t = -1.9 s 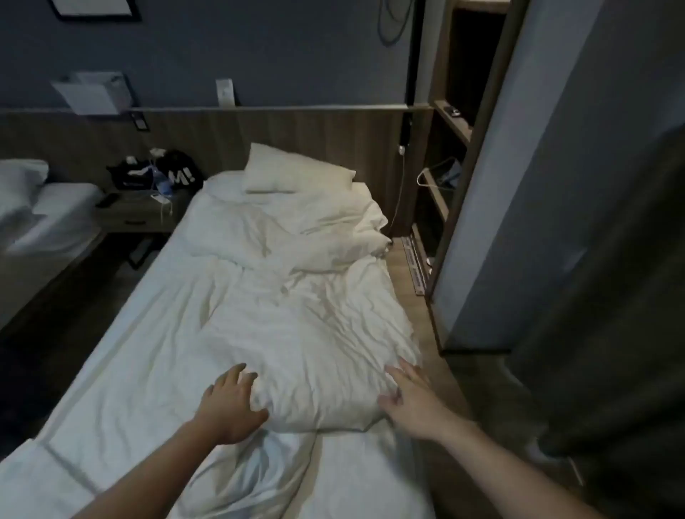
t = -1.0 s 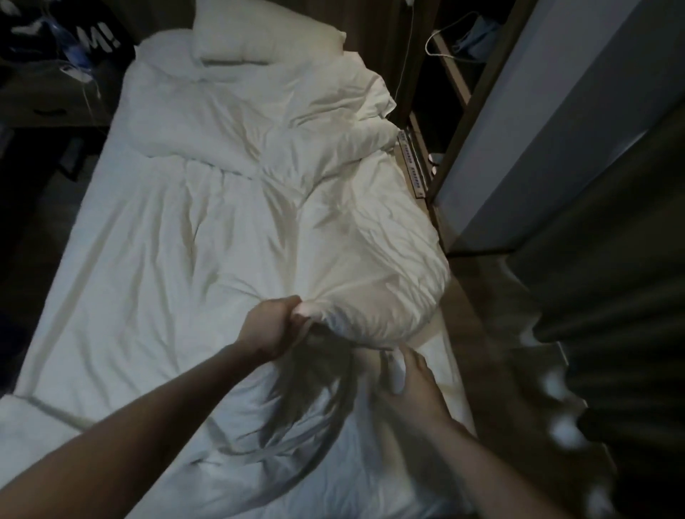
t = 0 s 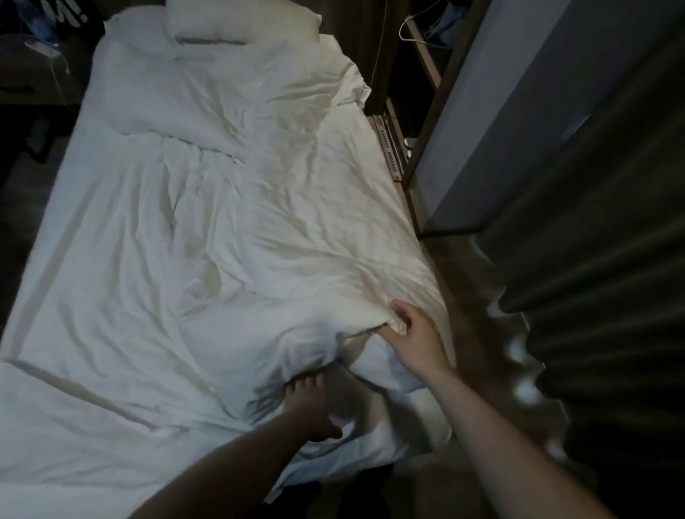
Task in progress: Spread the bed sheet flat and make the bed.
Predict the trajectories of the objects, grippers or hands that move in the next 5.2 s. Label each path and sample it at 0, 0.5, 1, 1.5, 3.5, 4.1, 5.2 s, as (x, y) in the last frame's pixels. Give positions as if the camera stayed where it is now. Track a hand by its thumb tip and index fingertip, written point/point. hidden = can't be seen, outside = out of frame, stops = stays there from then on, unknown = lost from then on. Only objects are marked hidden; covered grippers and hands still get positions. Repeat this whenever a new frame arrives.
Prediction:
white duvet: (230, 241) (252, 244) (207, 263) (215, 259) (285, 237) (311, 224) (285, 248)
left hand: (342, 432)/(319, 371) (309, 417)/(306, 414) (210, 403)/(218, 380) (332, 340)/(328, 353) (371, 274)/(384, 275) (407, 220)/(412, 212) (305, 341)/(306, 331)
right hand: (374, 324)/(387, 308) (412, 378)/(424, 372) (370, 314)/(385, 342) (392, 403)/(419, 379) (435, 359)/(470, 328) (521, 350)/(506, 365) (420, 385)/(416, 367)

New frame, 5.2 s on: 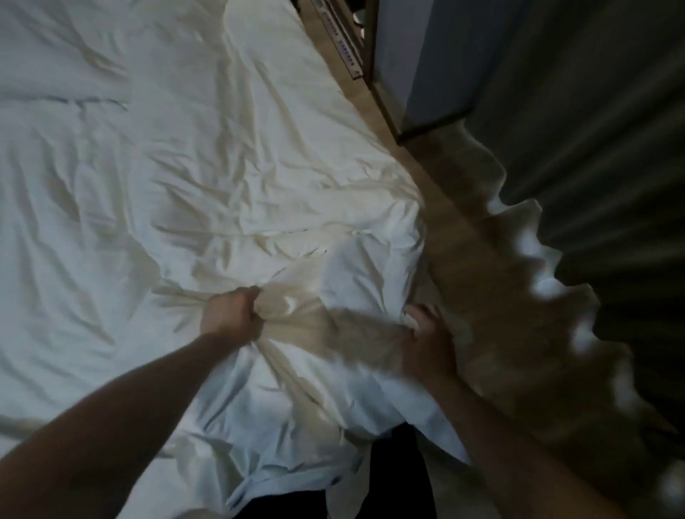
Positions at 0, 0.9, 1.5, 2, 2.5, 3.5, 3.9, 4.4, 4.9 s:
white duvet: (182, 209) (107, 252) (67, 278) (1, 320) outside outside (149, 260) (145, 277) (166, 274)
left hand: (253, 318)/(254, 304) outside/(179, 474) outside/(38, 462) outside outside outside/(141, 470) (302, 413)/(270, 360) (358, 466)/(339, 462) (324, 424)/(308, 388)
right hand: (410, 332)/(402, 312) (309, 463)/(312, 412) outside/(180, 470) outside/(173, 518) outside outside/(297, 477) (364, 387)/(384, 333) (493, 401)/(482, 375) (484, 415)/(498, 394)

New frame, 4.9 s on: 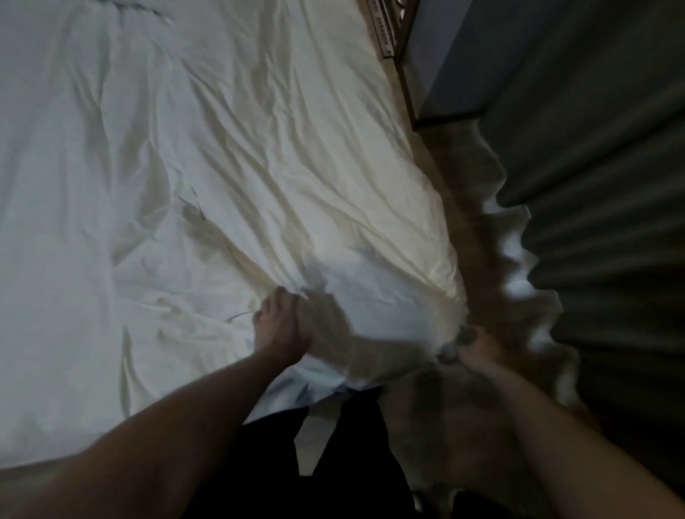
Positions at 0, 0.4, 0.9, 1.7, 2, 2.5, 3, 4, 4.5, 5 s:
white duvet: (193, 161) (229, 173) (250, 158) (202, 154) (206, 142) (252, 123) (248, 68) (163, 116) stops
left hand: (306, 330)/(296, 300) (288, 333)/(280, 340) (350, 355)/(347, 353) (212, 237)/(198, 249) (206, 248)/(206, 262) (355, 131)/(338, 129) outside outside outside outside
right hand: (445, 348)/(460, 336) (418, 335)/(426, 313) (512, 319)/(505, 313) (285, 219)/(295, 215) (364, 191)/(368, 203) (424, 118)/(422, 112) outside outside outside outside

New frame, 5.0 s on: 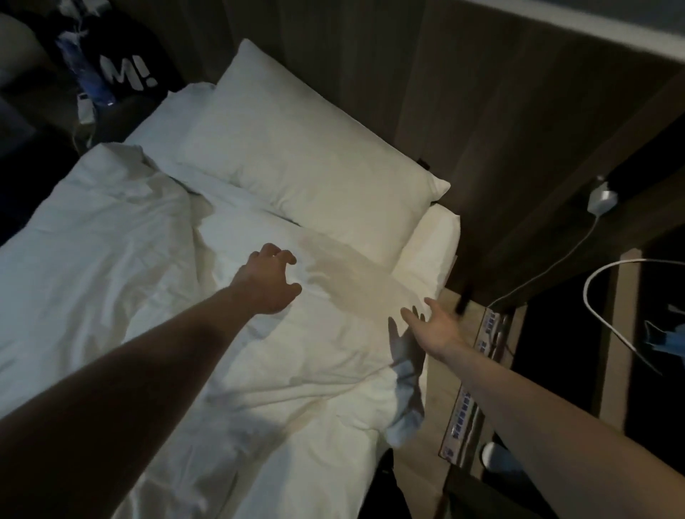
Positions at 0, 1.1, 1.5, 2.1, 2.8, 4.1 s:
white duvet: (177, 348) (278, 330) (245, 372) (289, 336) (320, 304) (269, 280)
left hand: (298, 284)/(292, 260) (330, 201)/(327, 190) (339, 314)/(341, 290) (313, 256)/(315, 242) (357, 153)/(350, 143) (271, 156)/(261, 127)
right hand: (402, 305)/(425, 297) (479, 262)/(490, 243) (456, 335)/(460, 327) (412, 277)/(428, 260) (464, 222)/(475, 209) (388, 190)/(404, 169)

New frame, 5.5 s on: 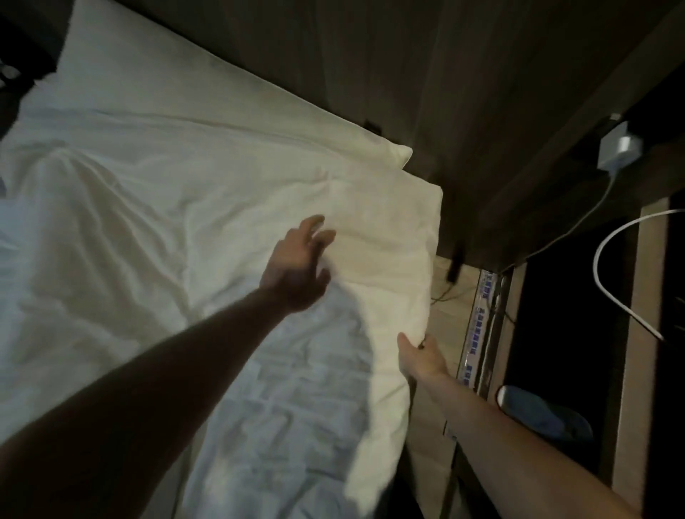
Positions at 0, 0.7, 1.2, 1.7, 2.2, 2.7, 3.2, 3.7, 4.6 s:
white duvet: (182, 321) (98, 508) outside outside outside outside outside outside outside
left hand: (328, 271)/(327, 235) outside outside outside outside outside outside outside outside
right hand: (399, 333)/(416, 338) (358, 506)/(386, 493) outside outside outside outside outside outside outside

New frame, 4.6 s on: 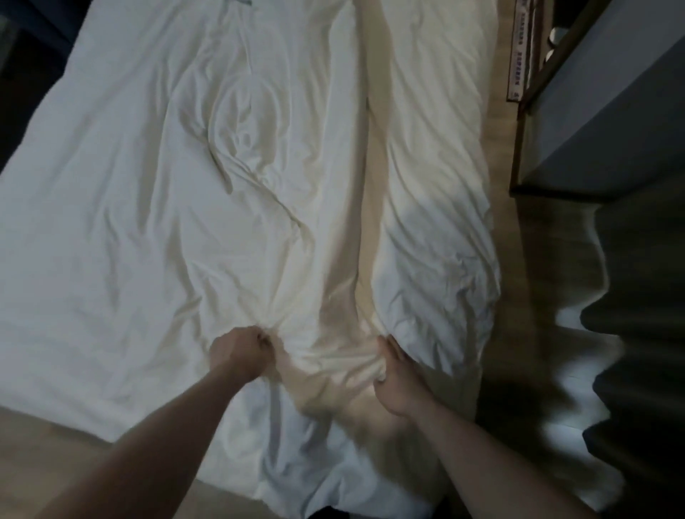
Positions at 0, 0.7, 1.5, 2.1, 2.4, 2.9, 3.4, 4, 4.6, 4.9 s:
white duvet: (273, 177) (200, 154) (172, 162) (184, 145) (179, 154) (169, 179) (151, 198) (125, 197) (71, 214) (59, 202)
left hand: (260, 341)/(255, 348) (142, 283)/(122, 274) (83, 263)/(76, 286) (120, 182)/(104, 184) (114, 182)/(120, 184) (79, 219)/(71, 231) (44, 213)/(48, 222) outside outside outside
right hand: (376, 374)/(381, 333) (238, 344)/(252, 311) (154, 321)/(155, 321) (132, 277)/(182, 265) (142, 297)/(171, 288) (113, 323)/(160, 312) (122, 348)/(126, 349) (25, 385)/(57, 402) outside outside

